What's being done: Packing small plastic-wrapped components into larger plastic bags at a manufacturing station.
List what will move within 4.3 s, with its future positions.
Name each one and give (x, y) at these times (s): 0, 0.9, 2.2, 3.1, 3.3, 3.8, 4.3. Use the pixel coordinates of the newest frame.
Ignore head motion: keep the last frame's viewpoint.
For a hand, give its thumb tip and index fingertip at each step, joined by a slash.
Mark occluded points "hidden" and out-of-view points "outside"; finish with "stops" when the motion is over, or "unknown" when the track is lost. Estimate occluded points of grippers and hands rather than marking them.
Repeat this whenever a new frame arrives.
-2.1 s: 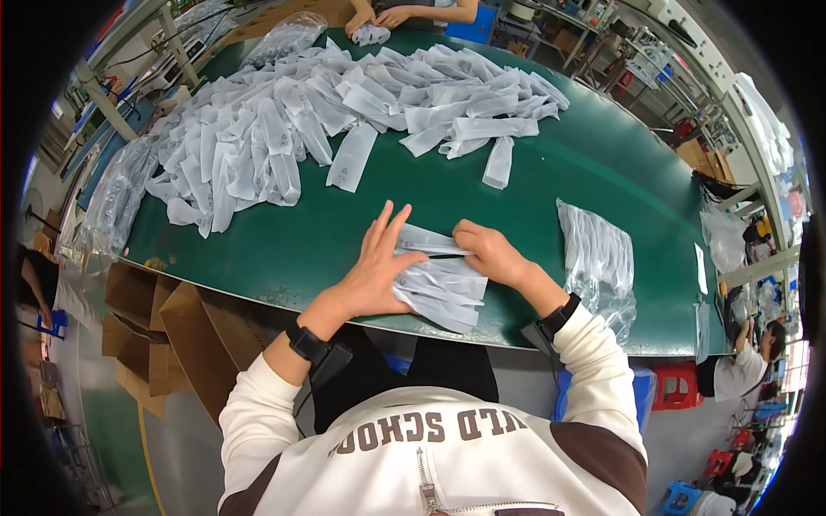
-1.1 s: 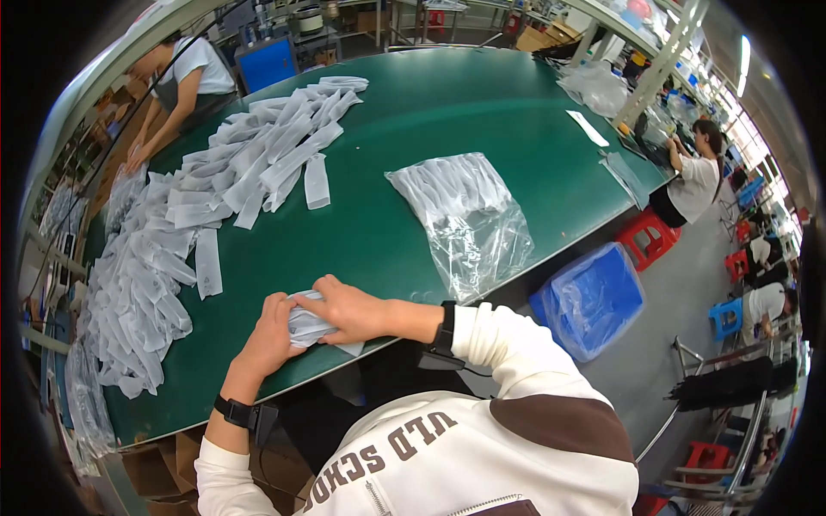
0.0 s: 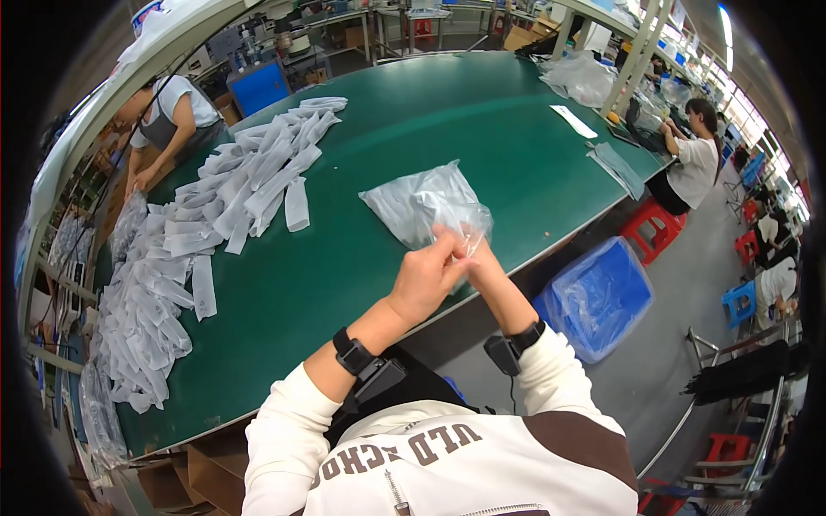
bundle of white wrapped components: hidden hidden (273, 307) (299, 359) (287, 343) (307, 342) (296, 345)
left hand: (472, 260)/(458, 253) (284, 223)/(280, 201) (279, 324)/(269, 302) (290, 376)/(283, 365) (279, 357)/(268, 347) (301, 357)/(287, 335) (301, 363)/(286, 344)
right hand: (440, 235)/(434, 227) (524, 206)/(526, 185) (303, 324)/(300, 318) (299, 289)/(290, 283) (304, 317)/(293, 312) (322, 264)/(330, 246) (307, 329)/(284, 322)

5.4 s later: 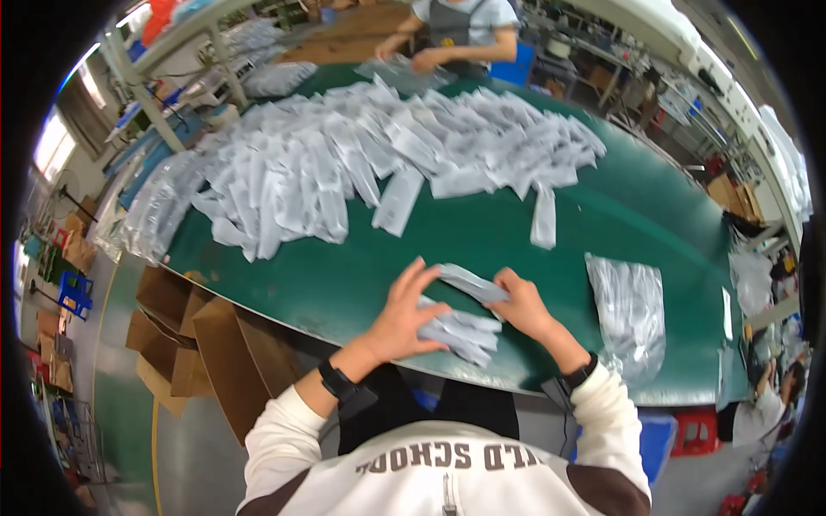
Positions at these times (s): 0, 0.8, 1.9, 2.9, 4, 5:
large clear plastic bag of components: (629, 313) (629, 313) (629, 313) (631, 322) (623, 313) (619, 300)
bundle of white wrapped components: (457, 332) (464, 331) (462, 313) (645, 436) (620, 301) hidden
left hand: (444, 345)/(447, 311) (446, 352)/(455, 297) (451, 333)/(463, 289) (604, 386)/(612, 371) (625, 385)/(627, 382) (601, 383)/(604, 372)
right hand: (489, 305)/(500, 287) (551, 229)/(562, 227) (465, 337)/(471, 282) (636, 454)/(645, 429) (593, 300)/(624, 296) (603, 301)/(639, 280)

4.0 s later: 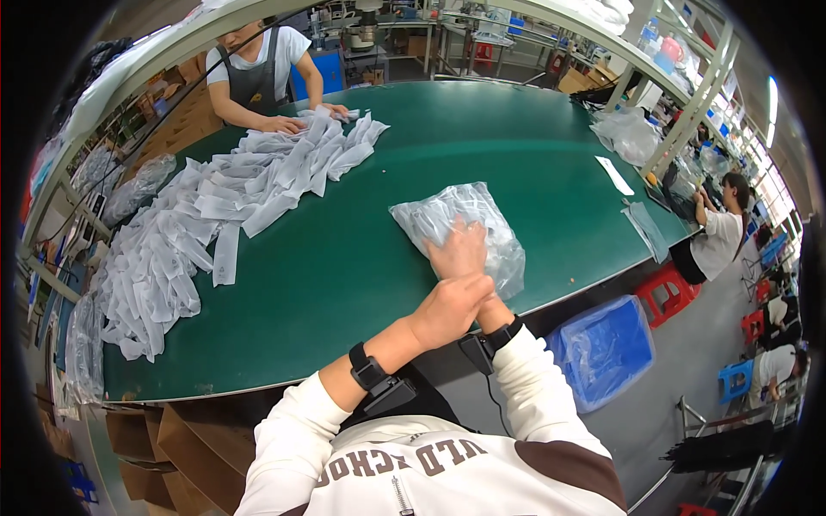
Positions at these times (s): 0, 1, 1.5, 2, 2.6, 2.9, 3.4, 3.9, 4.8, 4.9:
white plastic-wrapped component: (226, 253) (226, 253) (235, 247) (240, 283) (250, 316) (264, 326) (251, 335) (256, 360) hidden hidden
white plastic-wrapped component: (277, 211) (277, 211) (277, 211) (270, 220) (263, 273) (288, 257) (298, 258) (281, 240) (276, 318) (276, 318)
left hand: (487, 298)/(486, 295) (464, 310)/(458, 299) (247, 269)/(236, 256) (242, 313)/(237, 275) (262, 315)/(250, 302) (279, 311)/(258, 291) (247, 332)/(217, 310) (252, 371)/(247, 356) (274, 340)/(269, 330) (276, 344)/(271, 332)
right hand: (428, 241)/(461, 220) (439, 237)/(460, 196) (459, 240)/(451, 227) (269, 227)/(263, 221) (269, 251)/(269, 248) (244, 295)/(251, 291) (330, 258)/(325, 241) (285, 260)/(287, 244) (285, 313)/(275, 297) (277, 302)/(266, 287)

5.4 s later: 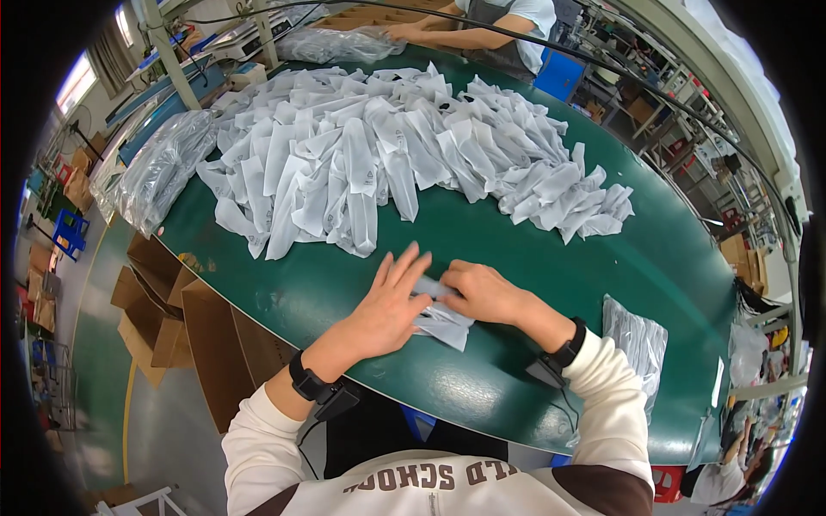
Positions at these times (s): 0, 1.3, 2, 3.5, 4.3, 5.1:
bundle of white wrapped components: (439, 319) (443, 336) (450, 358) (581, 432) (626, 393) (629, 385)
left hand: (415, 324)/(429, 297) (422, 362)/(440, 325) (435, 382)/(456, 333) (554, 423)/(567, 383) (629, 415)/(629, 408) (621, 423)/(622, 418)
right hand: (443, 287)/(452, 274) (465, 215)/(467, 202) (459, 278)/(467, 259) (564, 473)/(595, 431) (609, 419)/(618, 399) (627, 404)/(624, 394)

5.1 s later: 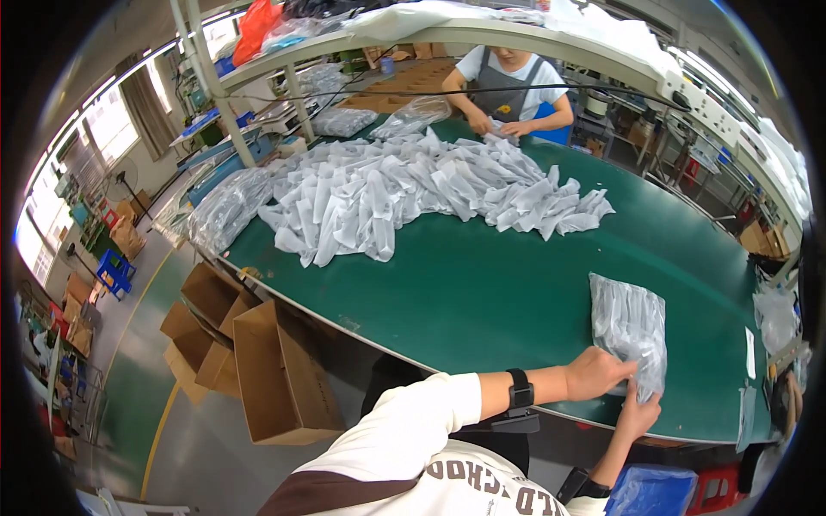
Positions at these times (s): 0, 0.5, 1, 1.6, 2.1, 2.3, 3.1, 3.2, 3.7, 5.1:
bundle of white wrapped components: hidden hidden hidden hidden hidden hidden (438, 292) (438, 297) (430, 339) (438, 329)
left hand: (626, 379)/(625, 372) (628, 379)/(626, 373) (618, 392)/(619, 387) (462, 291)/(459, 276) (375, 262)/(362, 235) (396, 271)/(381, 245) (425, 275)/(425, 275) (421, 279)/(421, 277) (409, 345)/(412, 335) (417, 343)/(434, 311)
right hand: (642, 378)/(640, 374) (648, 369)/(643, 362) (621, 377)/(653, 364) (652, 379)/(659, 371) (380, 239)/(378, 213) (383, 241)/(375, 220) (449, 321)/(460, 302) (449, 322)/(461, 308) (438, 318)/(448, 308) (444, 255)/(454, 248)

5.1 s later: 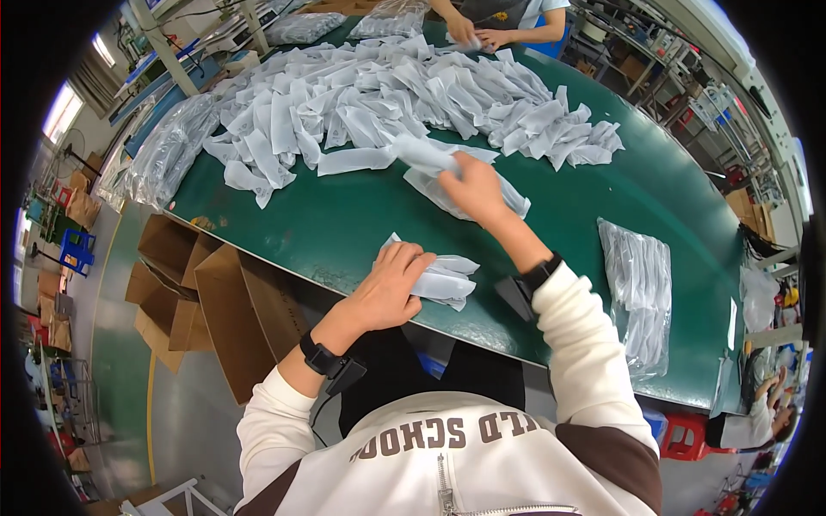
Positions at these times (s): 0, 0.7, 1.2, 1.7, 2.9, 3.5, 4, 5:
bundle of white wrapped components: (436, 277) (442, 286) (444, 278) (447, 282) (445, 284) (504, 329) (621, 380) (644, 331)
left hand: (412, 294)/(432, 256) (420, 300)/(436, 269) (423, 300)/(441, 253) (426, 303)/(442, 255) (433, 316)/(448, 258) (488, 323)/(520, 279) (614, 357)/(612, 349) (455, 206)/(452, 182)
right hand: (439, 182)/(451, 174) (430, 251)/(431, 236) (472, 219)/(476, 206) (474, 210)/(462, 202) (453, 303)/(453, 255) (507, 369)/(529, 314) (614, 407)/(615, 386) (649, 350)/(653, 343)

